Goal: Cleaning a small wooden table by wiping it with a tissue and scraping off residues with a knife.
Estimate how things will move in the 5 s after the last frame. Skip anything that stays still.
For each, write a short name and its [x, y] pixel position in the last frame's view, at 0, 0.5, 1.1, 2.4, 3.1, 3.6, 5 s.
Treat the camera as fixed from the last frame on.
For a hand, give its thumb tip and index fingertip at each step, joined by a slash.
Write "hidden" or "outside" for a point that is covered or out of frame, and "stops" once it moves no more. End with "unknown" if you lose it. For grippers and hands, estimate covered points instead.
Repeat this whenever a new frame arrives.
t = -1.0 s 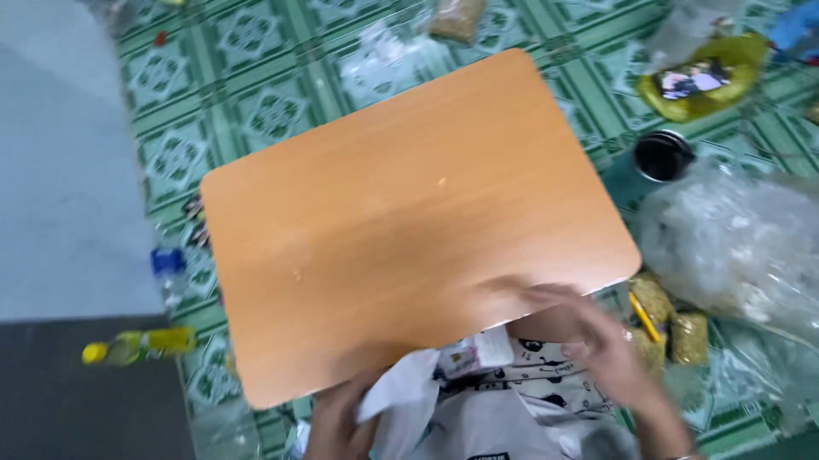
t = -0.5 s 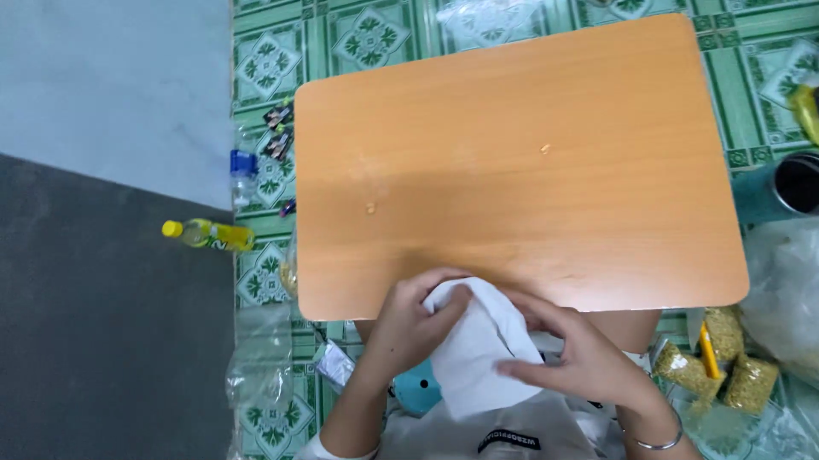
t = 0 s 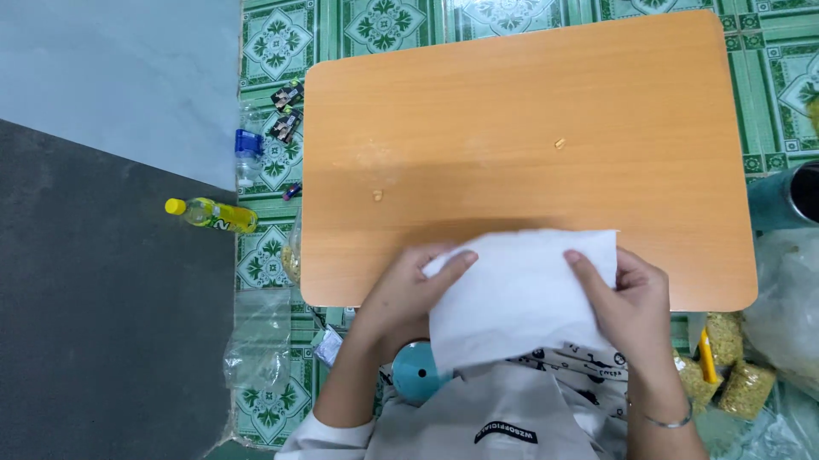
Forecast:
white tissue: [522, 296] [524, 268] [549, 306] [535, 315] [551, 264] [557, 124] [657, 201]
left hand: [469, 266]/[472, 260] [473, 293]/[472, 257] [481, 313]/[464, 310] [529, 289]/[548, 257] [476, 312]/[485, 267] [410, 383]/[427, 384] [472, 309]/[485, 295]
right hand: [573, 262]/[574, 259] [574, 293]/[594, 237] [613, 288]/[617, 284] [641, 228]/[626, 199] [576, 256]/[576, 270] [557, 152]/[540, 113] [595, 236]/[646, 183]

